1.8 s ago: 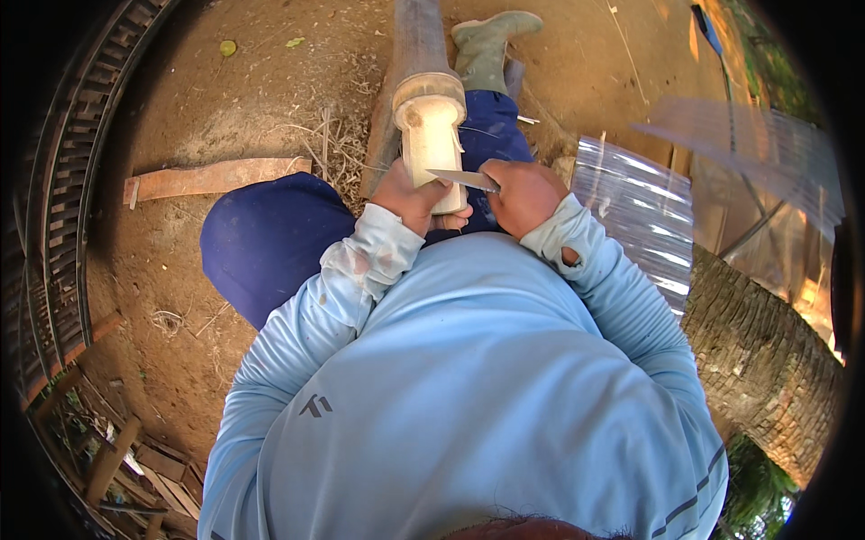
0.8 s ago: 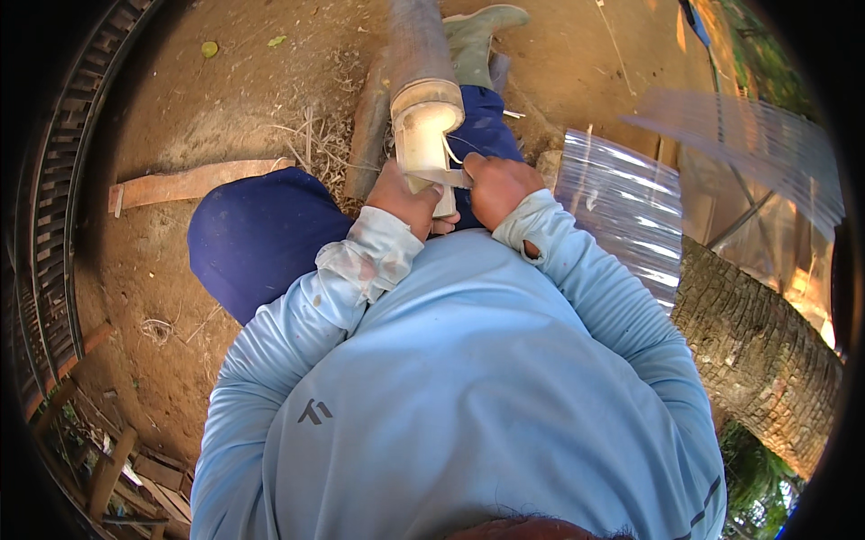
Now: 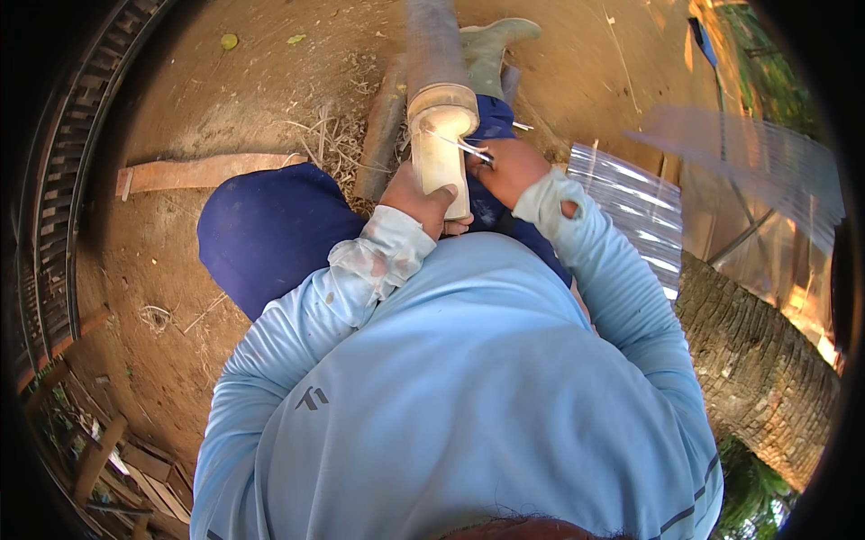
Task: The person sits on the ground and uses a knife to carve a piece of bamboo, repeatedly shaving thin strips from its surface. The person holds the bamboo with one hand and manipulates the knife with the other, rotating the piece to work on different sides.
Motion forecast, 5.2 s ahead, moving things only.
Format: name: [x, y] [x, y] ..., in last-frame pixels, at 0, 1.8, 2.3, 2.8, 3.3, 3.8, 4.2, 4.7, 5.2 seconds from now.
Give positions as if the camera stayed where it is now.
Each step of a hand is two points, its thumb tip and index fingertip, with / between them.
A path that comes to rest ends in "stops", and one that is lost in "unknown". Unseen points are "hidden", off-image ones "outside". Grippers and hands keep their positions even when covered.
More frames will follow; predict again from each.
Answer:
bamboo pole with carved end: [441, 101] [447, 108] [437, 107] [438, 108] [444, 110] [446, 112] [460, 114] [435, 112] [425, 117]
small knife with dark handle: [476, 153] [483, 164] [483, 184] [476, 191] [482, 163] [478, 165] [487, 165] [489, 190] [470, 152]
left hand: [452, 187]/[446, 173] [449, 199]/[435, 183] [449, 192]/[443, 179] [443, 194]/[435, 177] [445, 197]/[432, 181] [444, 201]/[430, 185] [459, 201]/[441, 186] [437, 202]/[423, 177] [421, 207]/[409, 184]
right hand: [475, 169]/[475, 166] [503, 170]/[504, 169] [493, 192]/[488, 187] [495, 196]/[491, 194] [498, 167]/[497, 166] [502, 172]/[498, 169] [498, 178]/[495, 168] [490, 199]/[493, 175] [484, 164]/[488, 157]

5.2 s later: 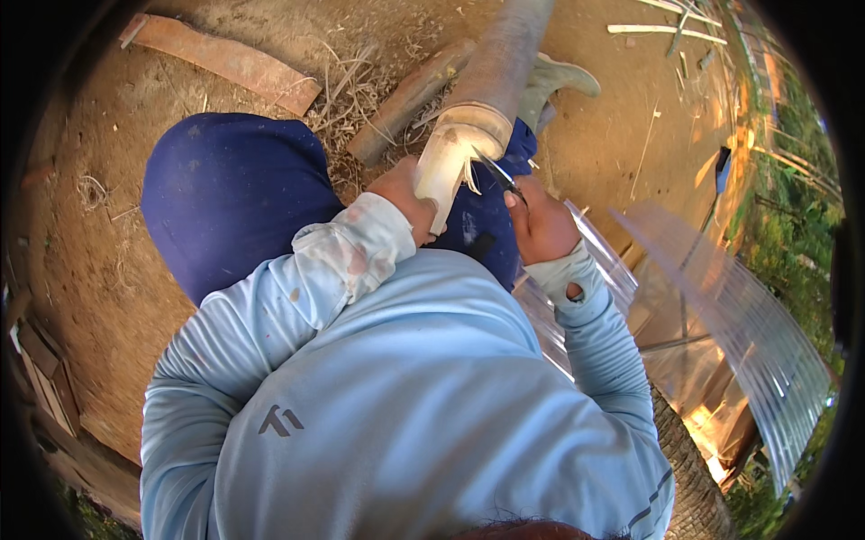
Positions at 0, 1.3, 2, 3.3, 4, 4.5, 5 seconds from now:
bamboo pole with carved end: [476, 119] [454, 121] [438, 115] [459, 116] [444, 116] [458, 126] [467, 109]
small knife with dark handle: [501, 177] [471, 173] [453, 161] [491, 181] [481, 185] [496, 162] [519, 168]
left hand: [424, 202]/[420, 172] [417, 199]/[404, 181] [412, 193]/[409, 183] [440, 199]/[434, 191] [428, 197]/[423, 188] [428, 197]/[424, 180] [459, 192]/[452, 179]
right hand: [510, 196]/[515, 190] [475, 188]/[488, 181] [457, 174]/[465, 164] [497, 196]/[509, 189] [489, 196]/[496, 188] [447, 172]/[469, 175] [490, 176]/[490, 172]

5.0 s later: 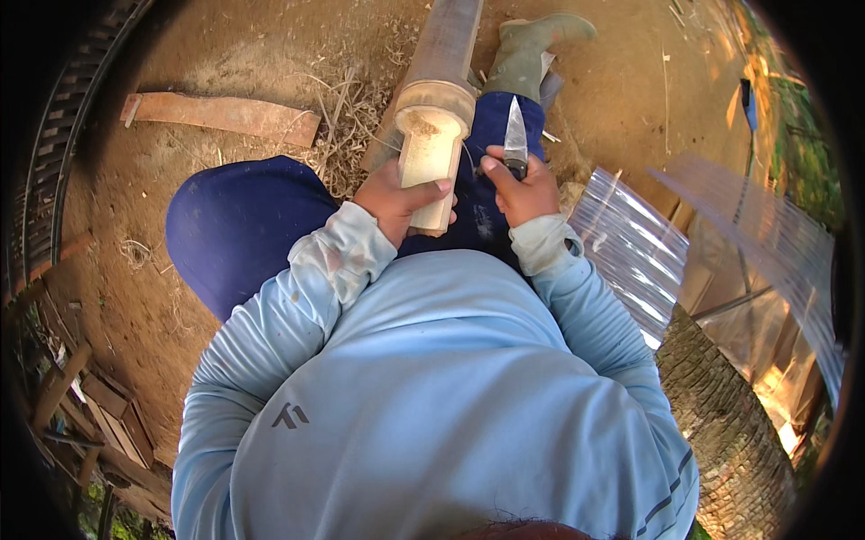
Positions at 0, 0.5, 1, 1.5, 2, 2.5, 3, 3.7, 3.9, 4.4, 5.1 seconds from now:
bamboo pole with carved end: [437, 101] [438, 90] [441, 91] [453, 99] [456, 100] [460, 109] stops
small knife with dark handle: [515, 144] [510, 138] [487, 156] [508, 180] [475, 199] [470, 192] [476, 157] [470, 193] [469, 187] [470, 154] [500, 151]
left hand: [449, 184]/[446, 173] [455, 175]/[453, 167] [459, 199]/[459, 165] [455, 209]/[453, 164] [431, 193]/[428, 161] [427, 197]/[419, 162] [431, 197]/[419, 163] [427, 196]/[418, 160] [428, 198]/[420, 164] [428, 196]/[425, 162] [435, 197]/[425, 163]
right hand: [487, 160]/[489, 156] [482, 159]/[475, 137] [484, 180]/[465, 136] [495, 203]/[481, 182] [483, 206]/[489, 197] [476, 203]/[490, 208] [475, 170]/[497, 180] [475, 201]/[494, 212] [472, 195]/[493, 203] [480, 159]/[484, 177] [473, 151]/[493, 161]

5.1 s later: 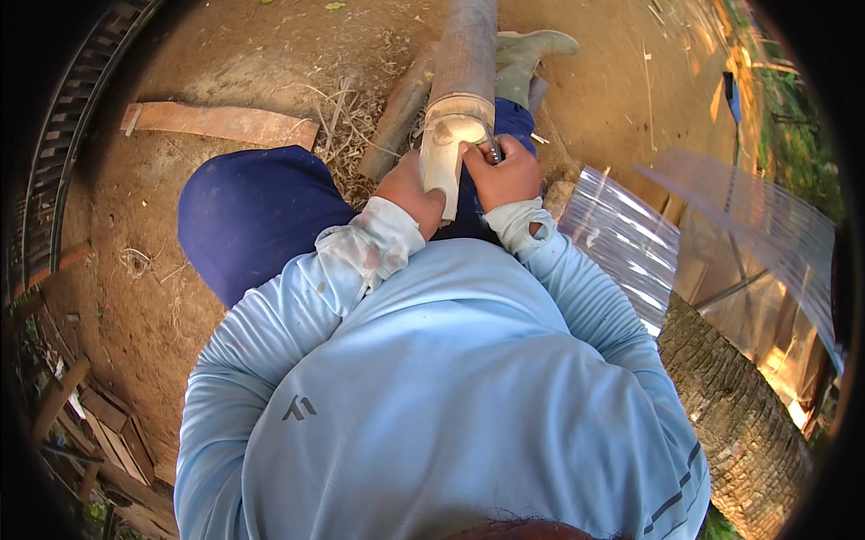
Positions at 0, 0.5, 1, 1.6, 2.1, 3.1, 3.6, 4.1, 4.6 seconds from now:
small knife with dark handle: [492, 146] [506, 153] [473, 189] [473, 152] [463, 178] [467, 164] [461, 149] [472, 156] [471, 155]
left hand: [434, 191]/[422, 161] [437, 187]/[436, 162] [431, 186]/[426, 160] [430, 188]/[429, 159] [443, 191]/[436, 165] [444, 189]/[438, 165] [435, 189]/[426, 164] [448, 190]/[439, 166] [446, 191]/[436, 164]
right hand: [467, 146]/[486, 155] [487, 166]/[492, 157] [480, 192]/[487, 198] [477, 163]/[494, 170] [474, 183]/[484, 192] [471, 168]/[487, 180] [467, 157]/[485, 163] [482, 160]/[481, 169] [475, 160]/[491, 169]

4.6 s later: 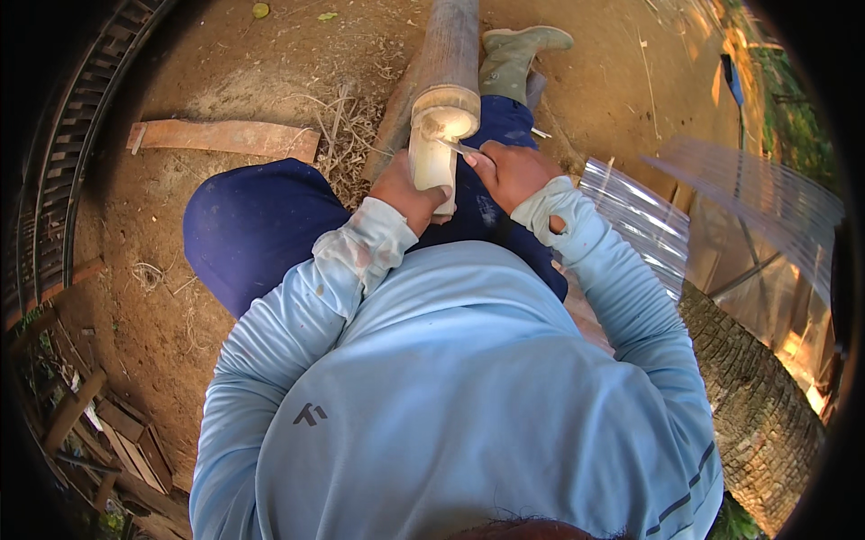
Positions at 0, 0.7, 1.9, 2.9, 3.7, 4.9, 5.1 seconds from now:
small knife with dark handle: [468, 151] [484, 148] [483, 137] [477, 179] [468, 155] [467, 175] [462, 168]
right hand: [472, 156]/[489, 165] [486, 157]/[485, 166] [488, 146]/[500, 149] [495, 191]/[490, 179] [487, 163]/[484, 159] [489, 184]/[482, 182] [485, 175]/[480, 173]

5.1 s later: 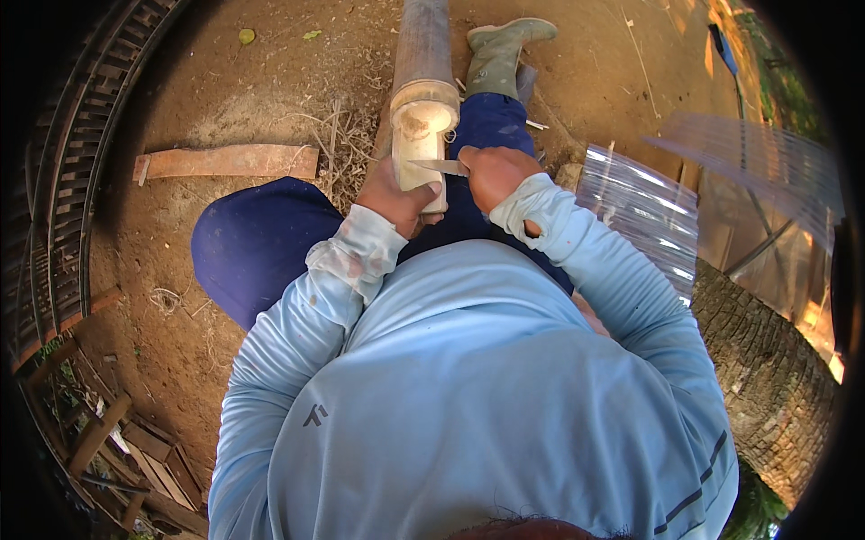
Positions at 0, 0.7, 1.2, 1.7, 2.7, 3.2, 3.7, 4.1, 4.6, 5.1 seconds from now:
bamboo pole with carved end: [424, 97] [416, 93] [413, 88] [408, 86] [400, 83] [399, 79] [403, 78] [406, 90] [414, 91] [416, 96]
small knife with dark handle: [454, 167] [455, 160] [453, 165] [444, 149] [445, 166] [439, 141] [454, 125] [493, 126] [479, 128] [485, 136]
left hand: [438, 187]/[431, 165] [436, 180]/[431, 162] [435, 177]/[431, 160] [429, 175]/[424, 154] [416, 173]/[425, 162] [416, 173]/[422, 155] [422, 167]/[426, 154] [435, 179]/[427, 154] [436, 181]/[423, 162] [429, 190]/[417, 169]
right hand: [477, 172]/[474, 171] [465, 172]/[467, 171] [478, 174]/[469, 173] [467, 153]/[461, 150] [470, 173]/[464, 169] [464, 146]/[457, 144] [452, 143]/[448, 135] [498, 143]/[502, 134] [499, 141]/[501, 131] [498, 147]/[505, 138]

